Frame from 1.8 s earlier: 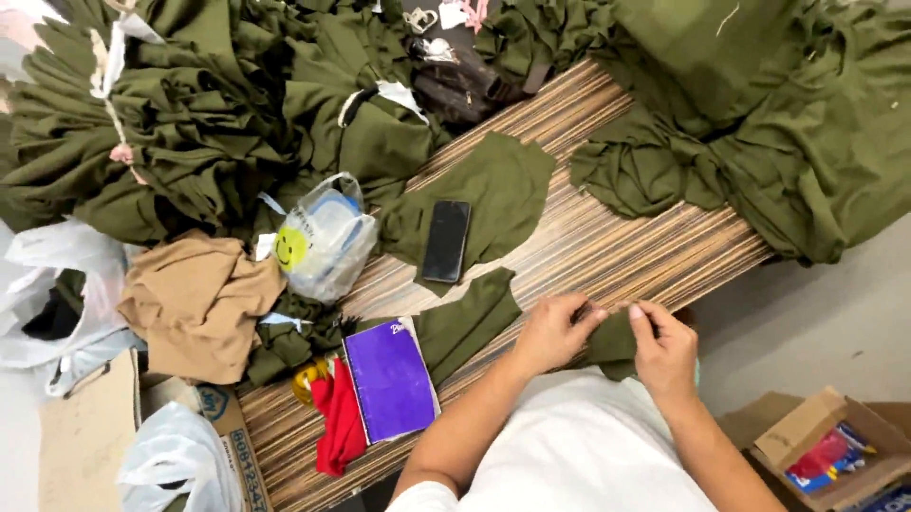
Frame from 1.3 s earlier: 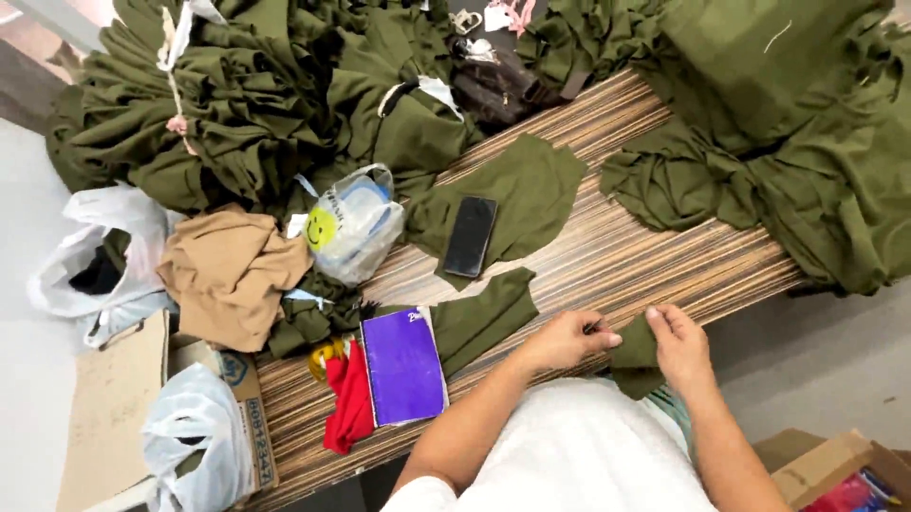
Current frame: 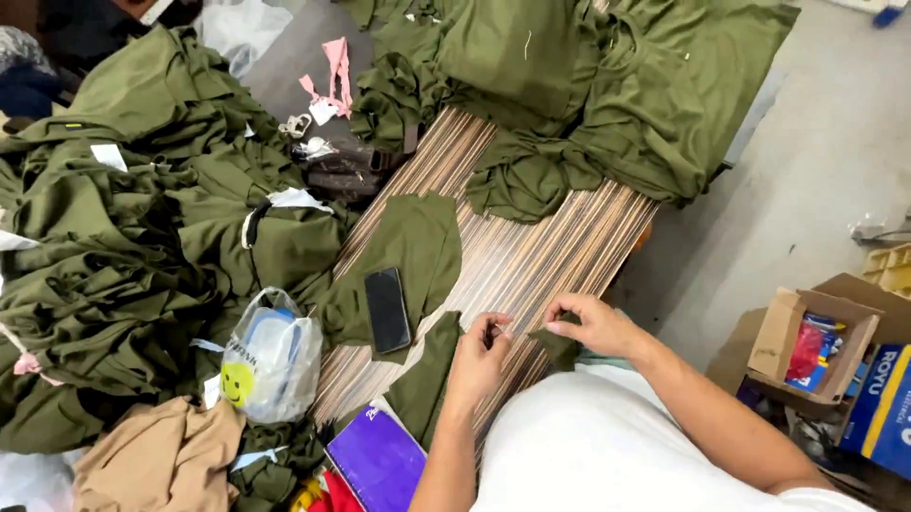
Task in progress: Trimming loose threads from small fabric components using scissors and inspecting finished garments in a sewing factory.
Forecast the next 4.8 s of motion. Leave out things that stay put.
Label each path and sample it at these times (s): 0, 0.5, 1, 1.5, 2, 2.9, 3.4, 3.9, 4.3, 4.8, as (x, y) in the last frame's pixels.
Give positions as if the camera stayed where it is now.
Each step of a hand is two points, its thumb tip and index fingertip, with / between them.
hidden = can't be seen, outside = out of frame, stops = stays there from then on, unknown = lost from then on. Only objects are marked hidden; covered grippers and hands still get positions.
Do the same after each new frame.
small olive green fabric piece: (558, 344) (564, 351) (577, 349) (564, 332) (564, 335) (656, 302) (890, 204) outside outside hidden
dark thread snips: (491, 336) (518, 341) (525, 341) (512, 313) (471, 328) (636, 293) hidden hidden hidden outside
left hand: (510, 336)/(511, 327) (531, 340)/(535, 335) (538, 346)/(532, 354) (517, 287)/(518, 297) (476, 315)/(481, 323) (667, 306)/(652, 291) (885, 186)/(880, 187) outside outside outside
right hand: (545, 329)/(542, 326) (555, 345)/(556, 347) (566, 346)/(568, 349) (542, 309)/(537, 306) (554, 311)/(540, 308) (667, 306)/(656, 301) (901, 205)/(895, 199) outside outside outside

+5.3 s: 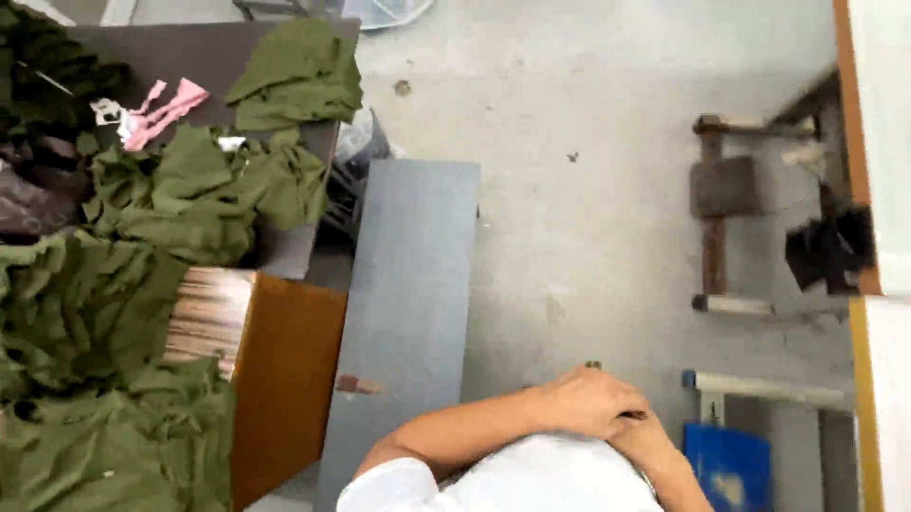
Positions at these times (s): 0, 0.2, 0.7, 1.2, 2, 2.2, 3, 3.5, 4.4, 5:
small olive green fabric piece: hidden hidden (540, 35) outside outside outside outside outside outside outside
dark thread snips: (632, 415) (619, 300) (515, 51) outside outside outside outside outside outside outside
left hand: (633, 417)/(645, 411) (631, 305)/(641, 296) (532, 37)/(540, 51) outside outside outside outside outside outside outside
right hand: (592, 428)/(589, 413) (609, 294)/(605, 290) (554, 8)/(555, 21) outside outside outside outside outside outside outside

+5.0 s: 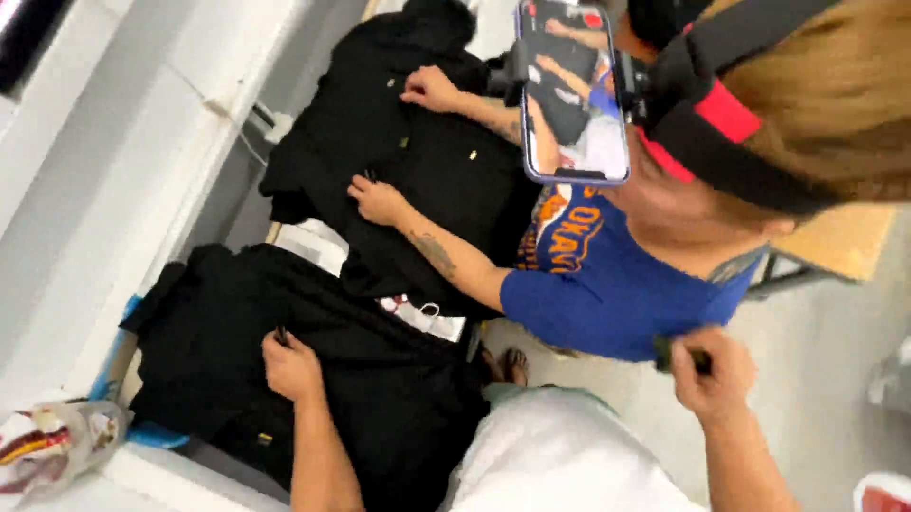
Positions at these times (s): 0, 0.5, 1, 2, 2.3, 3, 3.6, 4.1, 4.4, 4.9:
small olive green fabric piece: (680, 357) (670, 358) (547, 414) (568, 428) (569, 416) (562, 424) (574, 425) (585, 396) (563, 404) (561, 381)
left hand: (286, 337)/(271, 335) (289, 333)/(272, 340) (290, 336)/(282, 343) (291, 338)/(281, 343) (292, 338)/(281, 342) (293, 337)/(283, 340) stops
right hand: (685, 347)/(688, 350) (654, 344)/(668, 351) (595, 378)/(620, 372) (597, 381)/(634, 400) (592, 392)/(635, 415) (605, 378)/(648, 412) (597, 409)/(649, 432) (602, 365)/(644, 388) (587, 368)/(632, 391) (585, 347)/(625, 370)

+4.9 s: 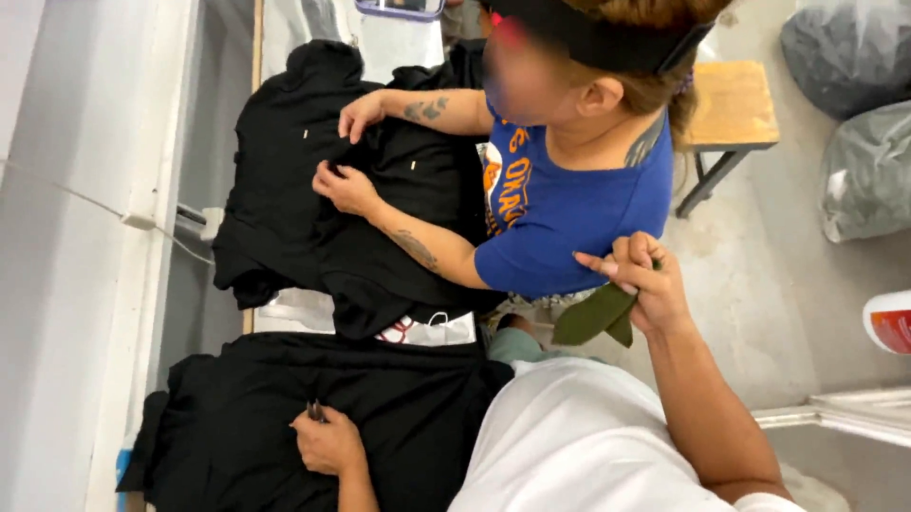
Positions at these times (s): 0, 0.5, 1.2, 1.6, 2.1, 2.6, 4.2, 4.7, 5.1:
small olive green fabric piece: (598, 313) (599, 307) (614, 333) (610, 312) (598, 318) (596, 318) (665, 308) (654, 304) (651, 303)
right hand: (604, 272)/(649, 274) (606, 263)/(644, 271) (647, 290)/(668, 306) (631, 263)/(639, 284) (623, 268)/(639, 284) (619, 273)/(635, 286) (688, 249)/(693, 240) (677, 248)/(709, 245) (706, 249)/(690, 244)

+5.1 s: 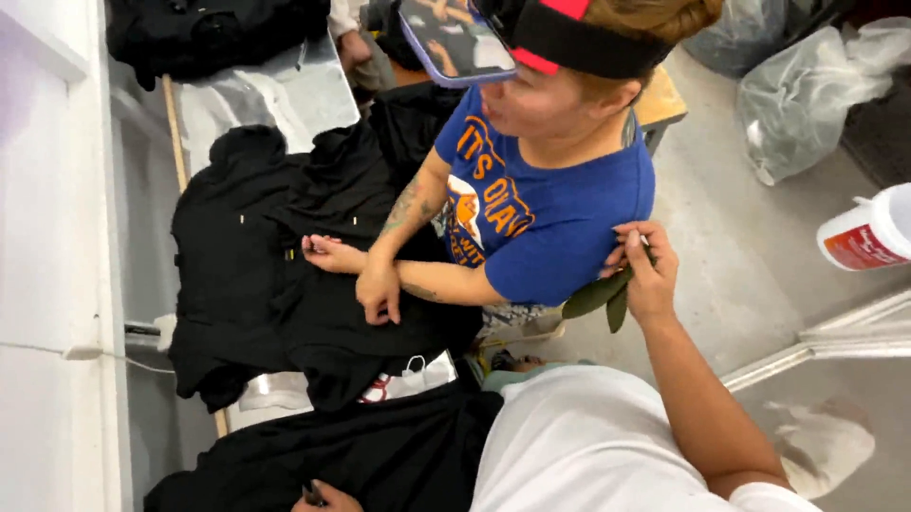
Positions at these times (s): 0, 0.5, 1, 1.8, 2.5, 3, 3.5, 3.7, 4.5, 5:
small olive green fabric piece: (604, 296) (605, 295) (611, 293) (610, 303) (622, 334) (608, 312) (605, 310) (609, 310) (608, 305) (604, 313)
right hand: (637, 234)/(622, 232) (630, 242)/(618, 233) (627, 249)/(615, 226) (637, 248)/(622, 238) (670, 299)/(655, 308) (635, 255)/(623, 266) (627, 251)/(614, 259) (629, 252)/(617, 261) (624, 255)/(609, 257) (590, 260)/(576, 258)

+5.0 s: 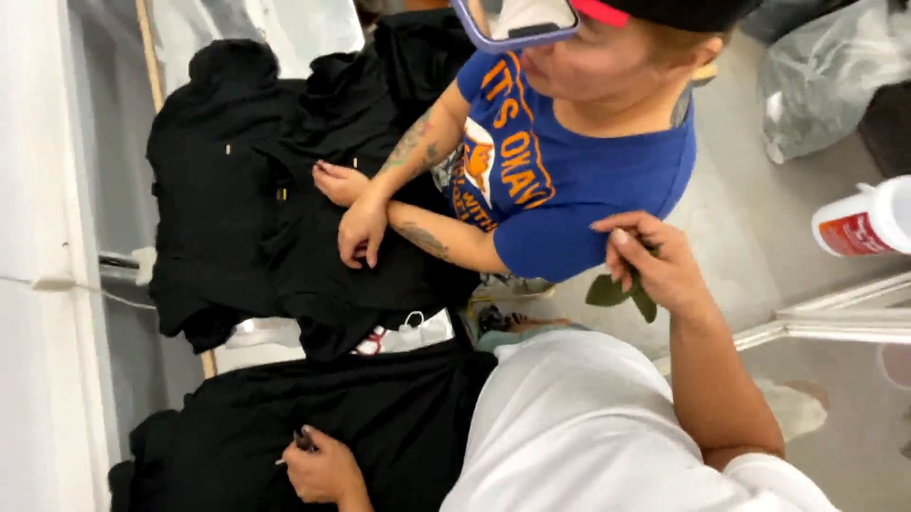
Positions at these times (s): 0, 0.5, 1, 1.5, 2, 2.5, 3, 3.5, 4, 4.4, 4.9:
small olive green fabric piece: (623, 290) (592, 333) (573, 339) (565, 336) (563, 335) (534, 320) (543, 326) (547, 313) (525, 338) (527, 318) (540, 328)
dark thread snips: (303, 441) (425, 314) (439, 306) hidden hidden hidden hidden hidden hidden hidden hidden
left hand: (306, 430)/(303, 444) (443, 295)/(407, 278) (452, 292)/(436, 313) (393, 303)/(399, 293) (364, 318)/(376, 291) (368, 296)/(336, 286) (404, 303)/(398, 306) (415, 299)/(412, 299) (538, 346)/(523, 308) (509, 323)/(507, 314) (530, 332)/(528, 327)
right hand: (617, 234)/(600, 230) (543, 287)/(543, 231) (526, 320)/(518, 243) (522, 321)/(510, 250) (529, 288)/(508, 256) (535, 280)/(514, 266) (541, 281)/(511, 268) (546, 285)/(517, 265) (532, 308)/(498, 292) (535, 305)/(530, 287) (557, 313)/(551, 292)

